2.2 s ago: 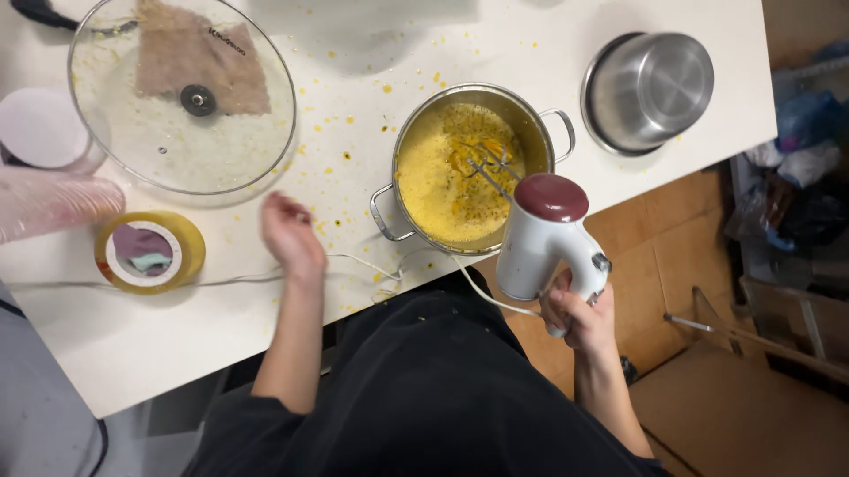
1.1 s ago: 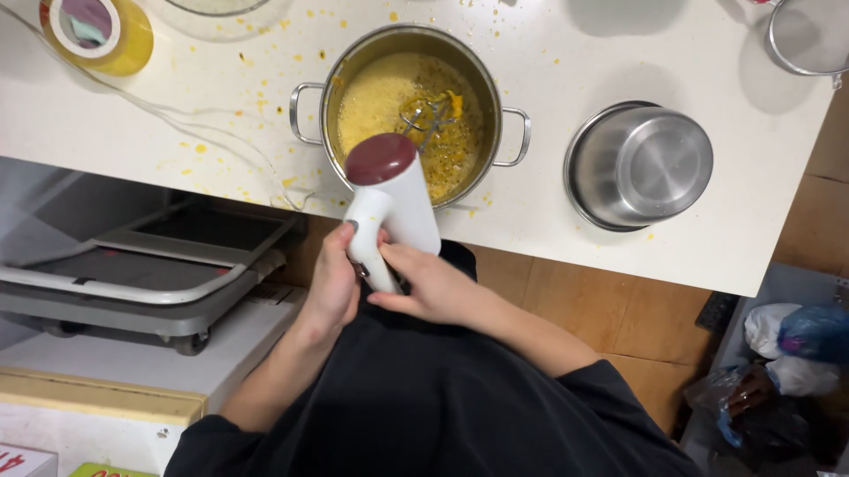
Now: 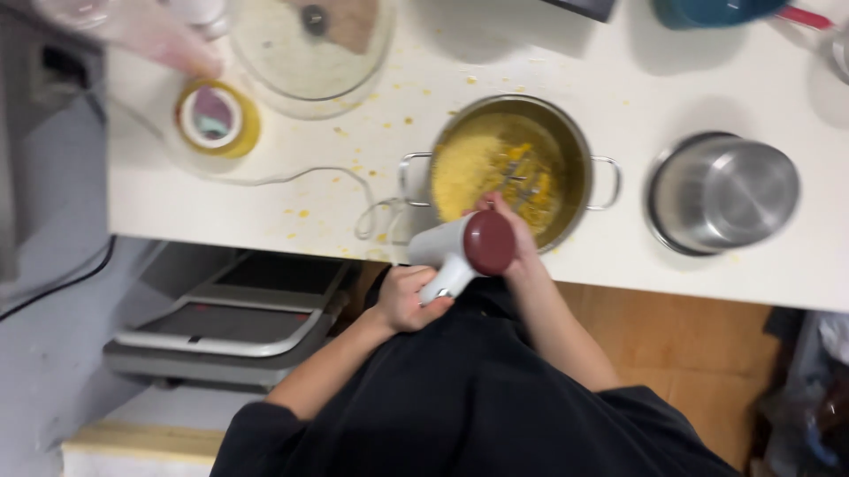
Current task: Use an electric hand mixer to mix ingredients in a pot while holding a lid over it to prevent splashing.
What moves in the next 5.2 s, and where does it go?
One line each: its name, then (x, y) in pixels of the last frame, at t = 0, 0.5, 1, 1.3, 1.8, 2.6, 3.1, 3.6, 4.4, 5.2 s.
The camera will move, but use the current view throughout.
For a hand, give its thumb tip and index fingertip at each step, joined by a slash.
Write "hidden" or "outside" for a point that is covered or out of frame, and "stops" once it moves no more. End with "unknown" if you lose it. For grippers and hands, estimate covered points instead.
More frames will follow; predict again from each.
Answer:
white hand mixer with maroon cap: (464, 250) (441, 245) (127, 238) (106, 203) (194, 191) stops
pair of metal beaters: (516, 182) (510, 182) (592, 175) (595, 188) (523, 190) (547, 209) (558, 201) (559, 201) (564, 204) (557, 208)
left hand: (450, 302)/(430, 292) (416, 287)/(407, 287) (105, 336)/(151, 304) (76, 274)/(113, 262) (204, 233)/(227, 226) (516, 200)/(520, 195) (511, 176)/(514, 179) (521, 182)/(506, 165) (498, 184)/(485, 148) (507, 201)/(498, 192)
right hand: (493, 194)/(486, 202) (496, 188)/(485, 195) (586, 166)/(569, 171) (585, 175)/(568, 179) (499, 202)/(490, 212) (536, 225)/(527, 238) (551, 220)/(545, 236) (550, 229)/(544, 244) (556, 230)/(549, 244) (553, 223)/(549, 238)

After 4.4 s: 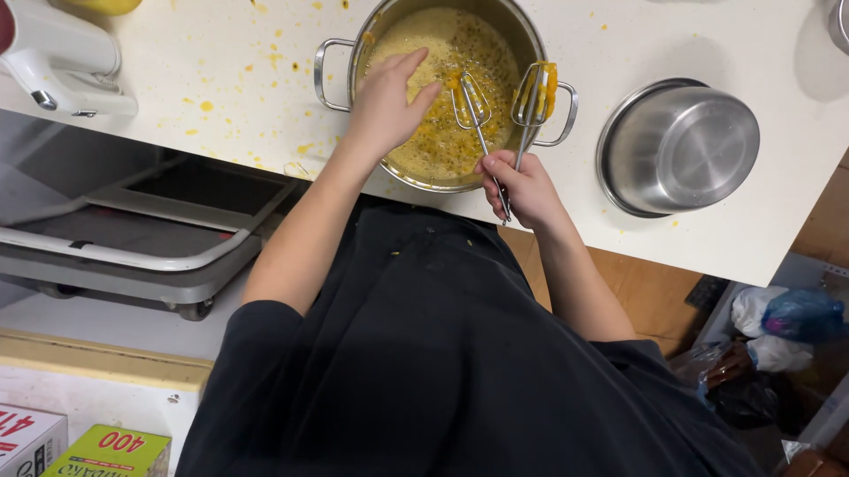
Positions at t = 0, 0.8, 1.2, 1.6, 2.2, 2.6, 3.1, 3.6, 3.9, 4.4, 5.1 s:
pair of metal beaters: (503, 127) (495, 132) (495, 130) (490, 120) (477, 134) (470, 129) (467, 129) (451, 139) (454, 140) (448, 143) (458, 137)
left hand: (432, 92)/(418, 39) (438, 113)/(431, 103) (440, 107)/(434, 110) (405, 132)/(398, 100) (428, 104)/(424, 87) (410, 83)/(410, 85) (419, 81)/(421, 58) (461, 149)/(478, 90) (447, 118)/(444, 107) (439, 107)/(439, 92) (410, 96)/(416, 54)
right hand: (489, 157)/(480, 173) (488, 150)/(480, 166) (492, 150)/(485, 165) (483, 143)/(476, 159) (471, 162)/(463, 181) (463, 155)/(453, 172) (456, 156)/(446, 170) (450, 171)/(444, 187) (457, 174)/(447, 189) (454, 179)/(446, 193) (460, 171)/(452, 185)

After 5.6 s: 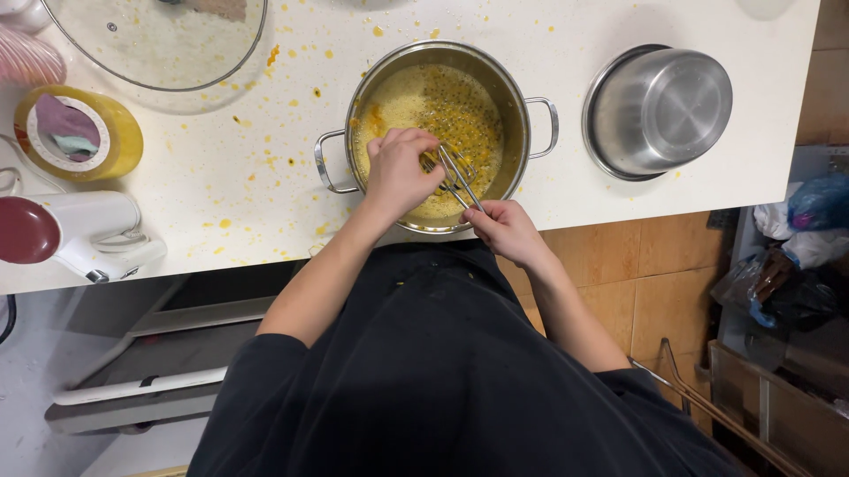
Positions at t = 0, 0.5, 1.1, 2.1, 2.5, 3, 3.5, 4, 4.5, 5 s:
pair of metal beaters: (458, 182) (461, 180) (474, 169) (482, 167) (476, 166) (471, 167) (477, 169) (481, 180) (486, 175) (477, 181)
left hand: (442, 167)/(437, 147) (419, 140)/(418, 134) (444, 155)/(427, 126) (444, 151)/(435, 143) (418, 128)/(414, 124) (432, 145)/(429, 145) (421, 135)/(418, 136) (448, 159)/(447, 141) (454, 190)/(446, 173) (418, 152)/(412, 150)
right hand: (468, 213)/(463, 226) (475, 210)/(467, 223) (484, 195)/(475, 210) (495, 197)/(487, 212) (489, 195)/(480, 209) (483, 200)/(473, 213) (488, 201)/(478, 214) (491, 211)/(484, 220) stops

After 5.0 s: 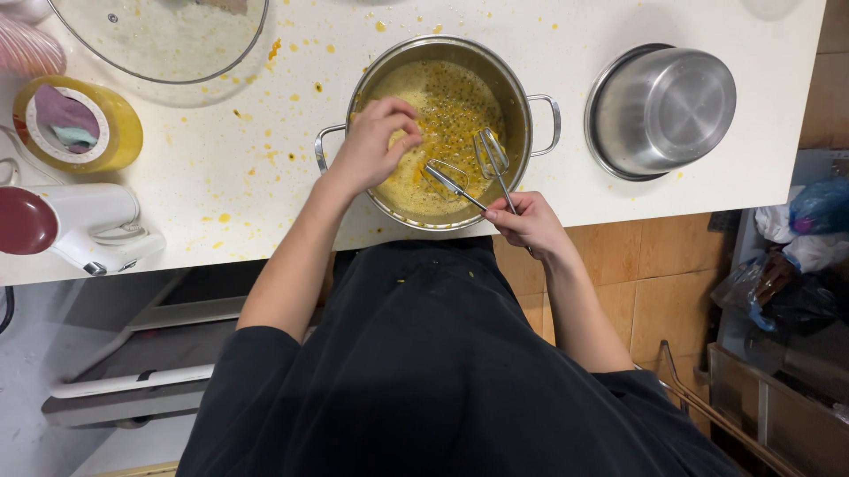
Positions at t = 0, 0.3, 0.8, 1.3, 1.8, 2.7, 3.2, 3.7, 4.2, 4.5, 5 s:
pair of metal beaters: (478, 179) (479, 172) (480, 162) (480, 164) (481, 162) (488, 158) (473, 165) (467, 163) (456, 178) stops
left hand: (419, 148)/(413, 146) (429, 155)/(424, 145) (419, 149)/(414, 151) (429, 147)/(428, 146) (427, 159)/(414, 123) (424, 157)/(420, 142) (455, 169)/(453, 161) (427, 130)/(422, 127) (447, 141)/(446, 132) (436, 137)/(434, 137) (445, 144)/(445, 138)
right hand: (489, 212)/(489, 217) (486, 203)/(486, 209) (483, 195)/(481, 200) (483, 199)/(481, 203) (483, 194)/(481, 198) (490, 185)/(484, 192) (470, 200)/(473, 201) (470, 198)/(471, 201) (463, 211)/(464, 215) stops

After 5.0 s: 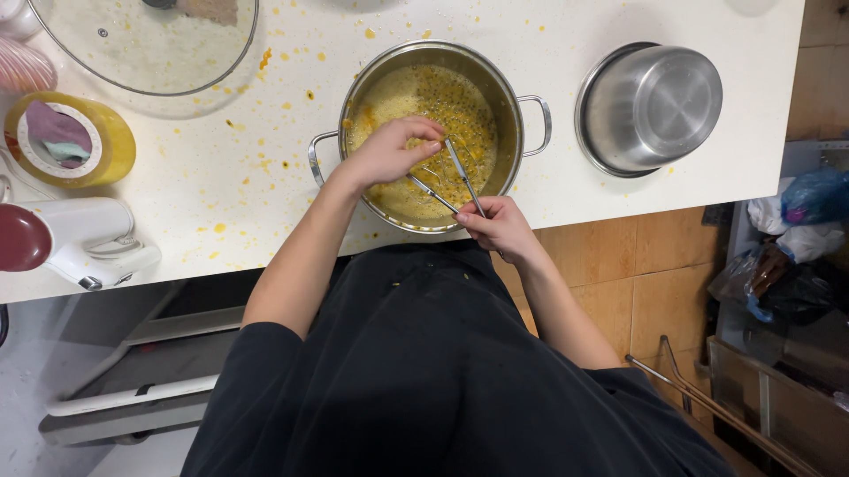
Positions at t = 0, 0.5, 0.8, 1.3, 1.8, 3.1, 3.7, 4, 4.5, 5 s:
pair of metal beaters: (448, 184) (454, 190) (458, 186) (452, 187) (449, 186) (453, 202) (457, 191) stops
left hand: (438, 148)/(438, 142) (433, 149)/(430, 147) (452, 171)/(459, 148) (441, 150)/(442, 148) (436, 130)/(440, 149) (465, 167)/(455, 157) (427, 150)/(424, 147) (440, 157)/(440, 152) (423, 140)/(417, 141) (431, 161)/(427, 158)
right hand: (461, 215)/(461, 220) (473, 224)/(466, 226) (477, 218)/(469, 224) (471, 219)/(463, 227) (466, 220)/(460, 225) (464, 226)/(468, 221) (476, 224)/(478, 214) stops

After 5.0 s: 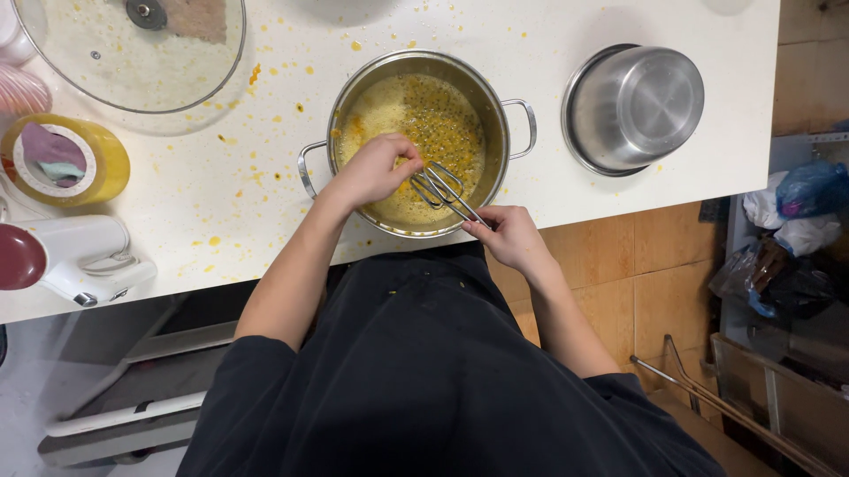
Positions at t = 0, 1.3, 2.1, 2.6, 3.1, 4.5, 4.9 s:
pair of metal beaters: (447, 195) (441, 227) (439, 228) (445, 221) (465, 178) (488, 130) outside
left hand: (418, 168)/(414, 166) (426, 181)/(427, 181) (432, 211)/(445, 205) (426, 183)/(424, 179) (415, 138)/(423, 135) (425, 167)/(423, 127) (432, 183)/(424, 157)
right hand: (465, 226)/(469, 220) (477, 249)/(469, 246) (466, 250)/(463, 236) (469, 245)/(469, 237) (489, 215)/(479, 218) (516, 164)/(507, 173) outside

